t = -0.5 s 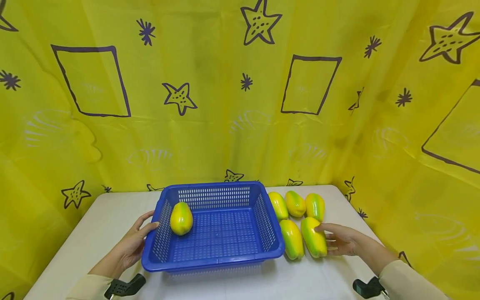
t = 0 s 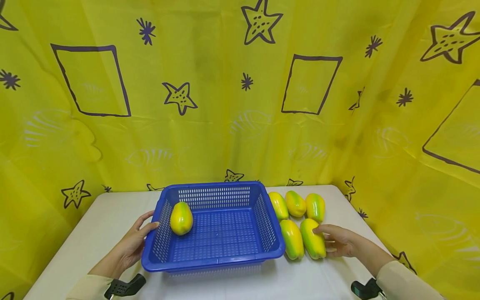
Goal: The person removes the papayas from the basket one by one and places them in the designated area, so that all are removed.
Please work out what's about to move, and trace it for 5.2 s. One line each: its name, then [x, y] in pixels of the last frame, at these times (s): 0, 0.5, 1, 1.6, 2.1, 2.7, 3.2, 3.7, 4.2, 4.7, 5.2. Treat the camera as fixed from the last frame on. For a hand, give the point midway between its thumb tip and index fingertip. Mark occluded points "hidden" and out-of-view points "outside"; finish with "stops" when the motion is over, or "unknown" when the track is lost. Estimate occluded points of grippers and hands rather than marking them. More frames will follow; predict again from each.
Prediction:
yellow papaya with green stripe: [313, 238] [299, 237] stops
right hand: [321, 230] [326, 228] [294, 186] [212, 188] [193, 200] [186, 212] [186, 215] [186, 216] [185, 214] [189, 211] [193, 215]

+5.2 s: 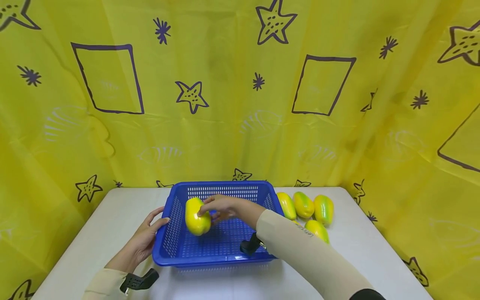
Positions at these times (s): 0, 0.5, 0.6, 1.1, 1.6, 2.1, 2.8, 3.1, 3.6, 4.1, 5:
mostly yellow papaya: [197, 217] [205, 222] [208, 223] [222, 225] [237, 225] [252, 227] [268, 226] [279, 224] [299, 222] [320, 220] [345, 230]
right hand: [202, 212] [211, 216] [214, 217] [228, 219] [243, 219] [260, 221] [277, 218] [288, 216] [309, 215] [331, 216] [355, 228]

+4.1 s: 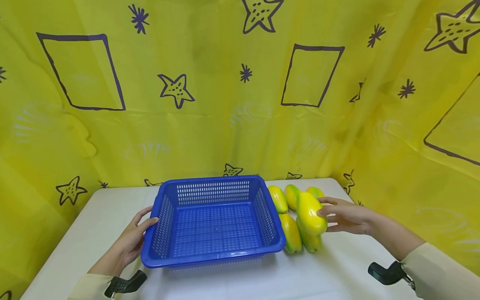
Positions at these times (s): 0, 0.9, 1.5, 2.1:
mostly yellow papaya: [311, 213] [335, 221] [336, 233] [333, 233]
right hand: [322, 208] [345, 219] [346, 229] [342, 230]

